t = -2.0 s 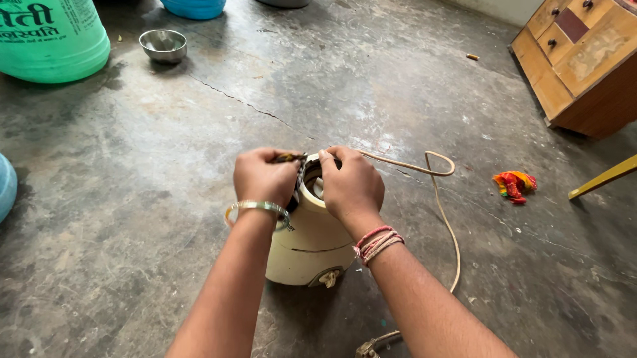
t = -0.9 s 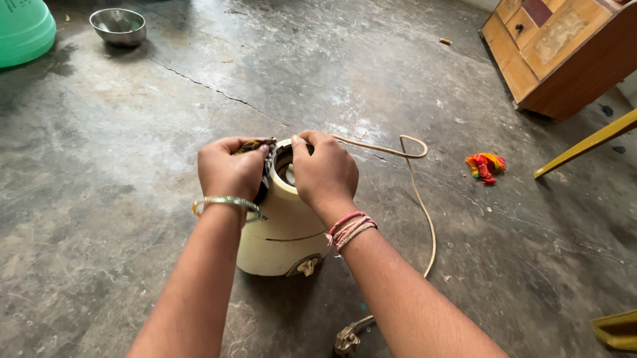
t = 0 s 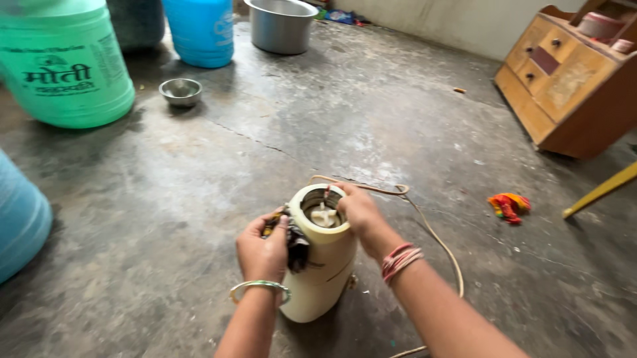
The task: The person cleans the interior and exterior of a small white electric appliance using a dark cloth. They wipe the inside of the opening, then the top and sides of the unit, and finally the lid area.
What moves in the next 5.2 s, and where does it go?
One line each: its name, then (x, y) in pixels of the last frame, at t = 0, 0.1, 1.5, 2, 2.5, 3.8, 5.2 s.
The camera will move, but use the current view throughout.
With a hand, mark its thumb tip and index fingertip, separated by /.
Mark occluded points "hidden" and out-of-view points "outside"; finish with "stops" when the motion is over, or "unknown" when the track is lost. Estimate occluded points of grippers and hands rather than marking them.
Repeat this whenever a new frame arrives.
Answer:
white mixer grinder base: (318, 257) (318, 256) (315, 256) (307, 254) (309, 252) (306, 251) (325, 265)
dark patterned cloth: (291, 239) (291, 238) (291, 235) (285, 199) (285, 223) (282, 206) (288, 242)
left hand: (285, 215)/(284, 210) (283, 216)/(283, 211) (288, 210)/(283, 210) (299, 181)/(298, 185) (282, 207)/(283, 198) (282, 197)/(289, 191) (276, 228)/(278, 217)
right hand: (340, 210)/(325, 193) (339, 202)/(324, 192) (327, 183)/(328, 189) (325, 183)/(327, 188) (327, 182)/(328, 185) (325, 182)/(325, 186) (332, 188)/(324, 189)

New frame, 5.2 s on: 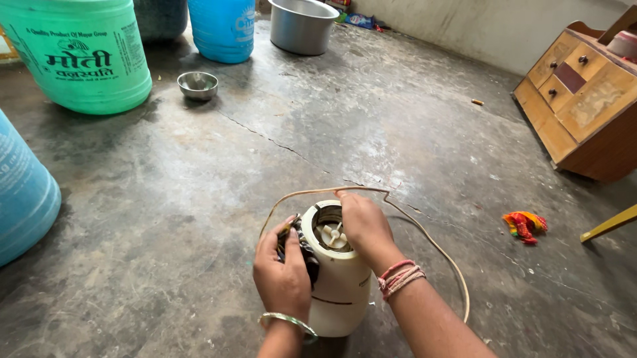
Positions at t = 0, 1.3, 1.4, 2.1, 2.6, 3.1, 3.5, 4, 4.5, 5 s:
white mixer grinder base: (336, 272) (318, 268) (317, 267) (317, 265) (319, 264) (324, 263) (325, 271) (331, 270) (329, 272) (327, 264)
dark patterned cloth: (301, 247) (310, 195) (311, 193) (305, 193) (283, 219) (297, 213) (288, 228) (313, 253) (288, 252) (308, 267)
left hand: (290, 231)/(292, 220) (310, 196)/(317, 196) (312, 195)/(320, 195) (308, 193)/(316, 194) (282, 214)/(290, 212) (292, 206)/(299, 206) (281, 220)/(283, 218) (307, 248)/(299, 231) (282, 247)/(281, 235) (302, 263)/(289, 252)
right hand: (348, 194)/(339, 193) (345, 192)/(342, 204) (344, 193)/(341, 204) (341, 190)/(340, 213) (340, 191)/(340, 213) (329, 196)/(332, 196) (322, 202)/(322, 198) (333, 212)/(322, 202) (320, 212)/(318, 202) (308, 212)/(315, 207)

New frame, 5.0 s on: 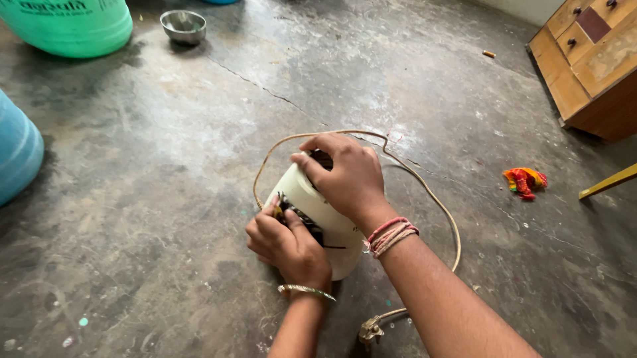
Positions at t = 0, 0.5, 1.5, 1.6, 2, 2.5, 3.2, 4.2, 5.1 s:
white mixer grinder base: (317, 214) (317, 213) (313, 207) (310, 208) (316, 208) (314, 207) (314, 201) (317, 204) (317, 207)
dark patterned cloth: (297, 217) (283, 161) (280, 163) (283, 156) (284, 187) (280, 180) (292, 200) (291, 208) (284, 197)
left hand: (291, 213)/(277, 202) (280, 163)/(282, 158) (274, 162)/(280, 157) (277, 153)/(281, 152) (282, 182)/(278, 176) (275, 177)/(275, 168) (293, 197)/(277, 183) (288, 218)/(275, 191) (286, 196)/(277, 183)
right hand: (297, 158)/(304, 155) (300, 147)/(316, 140) (312, 142)/(312, 137) (313, 143)/(312, 139) (321, 149)/(312, 138) (320, 148)/(312, 135) (320, 148)/(312, 135) (321, 149)/(311, 135) (324, 150)/(306, 132)

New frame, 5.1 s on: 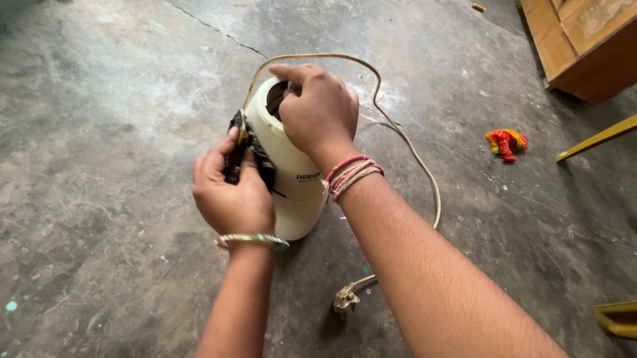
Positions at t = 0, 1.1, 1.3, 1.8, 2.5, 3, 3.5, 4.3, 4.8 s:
dark patterned cloth: (248, 151) (249, 156) (257, 157) (233, 123) (267, 169) (240, 139) (247, 166) (258, 125) (261, 143)
left hand: (250, 150)/(238, 134) (255, 157)/(246, 145) (254, 167)/(254, 149) (242, 118)/(239, 109) (265, 187)/(267, 162) (241, 136)/(239, 125) (253, 159)/(244, 150) (265, 123)/(262, 104) (257, 148)/(258, 118)
right hand: (296, 93)/(273, 70) (294, 96)/(274, 76) (296, 99)/(275, 77) (297, 100)/(275, 79) (294, 97)/(273, 78) (303, 93)/(279, 78) (306, 93)/(291, 75) (297, 75)/(293, 71) (290, 78)/(288, 71)

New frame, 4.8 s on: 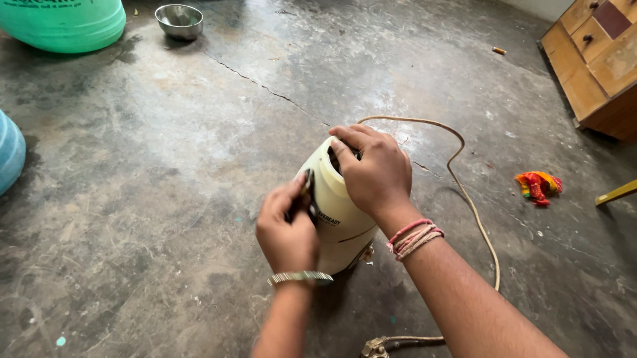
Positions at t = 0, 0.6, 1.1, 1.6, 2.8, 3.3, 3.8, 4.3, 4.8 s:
dark patterned cloth: (306, 197) (306, 203) (306, 193) (313, 210) (330, 199) (296, 206) (298, 176) (319, 196) (293, 187)
left hand: (302, 201)/(304, 175) (306, 200)/(305, 180) (298, 199)/(303, 175) (305, 212)/(306, 192) (321, 198)/(318, 176) (294, 201)/(292, 186) (297, 170)/(294, 156) (313, 188)/(311, 175) (294, 177)/(291, 166)

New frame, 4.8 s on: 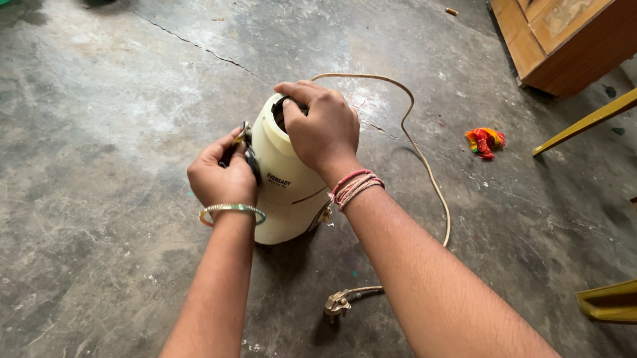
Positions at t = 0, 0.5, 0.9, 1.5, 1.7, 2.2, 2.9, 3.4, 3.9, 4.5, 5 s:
white mixer grinder base: (285, 175) (285, 175) (294, 174) (284, 177) (285, 179) (283, 175) (289, 179) (293, 177) (286, 170) (303, 183) (296, 185)
dark patterned cloth: (244, 151) (255, 184) (264, 161) (246, 140) (245, 146) (257, 180) (254, 111) (255, 142) (276, 188) (263, 143) (252, 116)
left hand: (243, 141)/(238, 128) (251, 168)/(244, 154) (260, 150)/(254, 134) (244, 131)/(242, 113) (243, 141)/(240, 124) (252, 166)/(247, 151) (248, 105)/(257, 89) (251, 143)/(249, 123) (274, 188)/(271, 166) (256, 129)/(258, 110) (251, 103)/(254, 86)
right hand: (291, 104)/(277, 92) (290, 103)/(276, 91) (291, 102)/(277, 92) (288, 99)/(275, 89) (288, 99)/(275, 91) (287, 98)/(276, 90) (289, 95)/(278, 89) (289, 96)/(278, 88) (295, 94)/(281, 83) (307, 176)/(320, 151) (293, 141)/(306, 130)

